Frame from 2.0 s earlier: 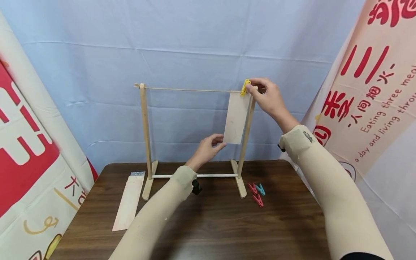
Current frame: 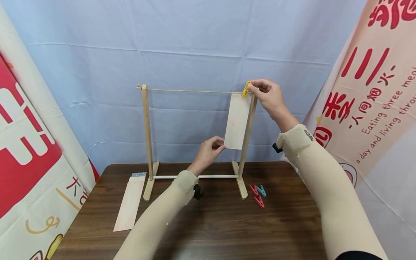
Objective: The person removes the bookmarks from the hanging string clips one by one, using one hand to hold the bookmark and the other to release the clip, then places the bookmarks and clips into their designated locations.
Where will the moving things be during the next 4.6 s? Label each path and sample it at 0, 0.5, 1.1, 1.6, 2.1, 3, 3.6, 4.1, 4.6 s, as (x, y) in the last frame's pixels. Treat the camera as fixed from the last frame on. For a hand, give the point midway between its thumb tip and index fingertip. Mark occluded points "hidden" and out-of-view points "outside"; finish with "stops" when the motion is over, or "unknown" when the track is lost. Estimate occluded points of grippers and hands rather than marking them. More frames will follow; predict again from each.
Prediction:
pale wooden bookmark: (237, 121) (236, 121) (232, 125) (229, 127) (225, 129) (218, 133) (213, 137) (206, 141) (202, 145)
yellow clothespin: (246, 90) (246, 89) (248, 88) (248, 87) (250, 87) (251, 90) (252, 93) (253, 98) (251, 108)
left hand: (231, 145) (229, 145) (226, 149) (223, 151) (219, 152) (214, 157) (208, 160) (203, 165) (199, 169)
right hand: (253, 86) (254, 85) (255, 83) (256, 82) (257, 83) (258, 89) (260, 93) (260, 99) (258, 108)

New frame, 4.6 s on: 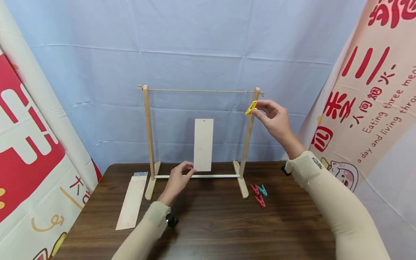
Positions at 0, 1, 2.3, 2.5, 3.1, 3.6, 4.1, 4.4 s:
pale wooden bookmark: (203, 145) (195, 152) (182, 160) (179, 161) (172, 165) (167, 168) (158, 171) (155, 174)
yellow clothespin: (251, 108) (251, 125) (251, 150) (251, 153) (254, 163) (255, 169) (257, 173) (258, 176)
left hand: (200, 168) (193, 176) (181, 184) (178, 186) (171, 190) (165, 193) (157, 197) (153, 199)
right hand: (258, 108) (259, 125) (258, 149) (259, 152) (261, 162) (262, 169) (263, 173) (264, 176)

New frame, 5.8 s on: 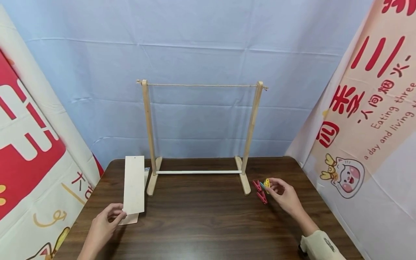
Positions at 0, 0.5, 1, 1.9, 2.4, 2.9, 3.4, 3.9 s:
pale wooden bookmark: (134, 185) (130, 192) (130, 196) (129, 201) (130, 203) stops
yellow clothespin: (267, 183) (268, 186) (268, 189) (269, 193) stops
left hand: (131, 210) (125, 216) (123, 218) (123, 221) stops
right hand: (271, 184) (272, 187) (273, 190) stops

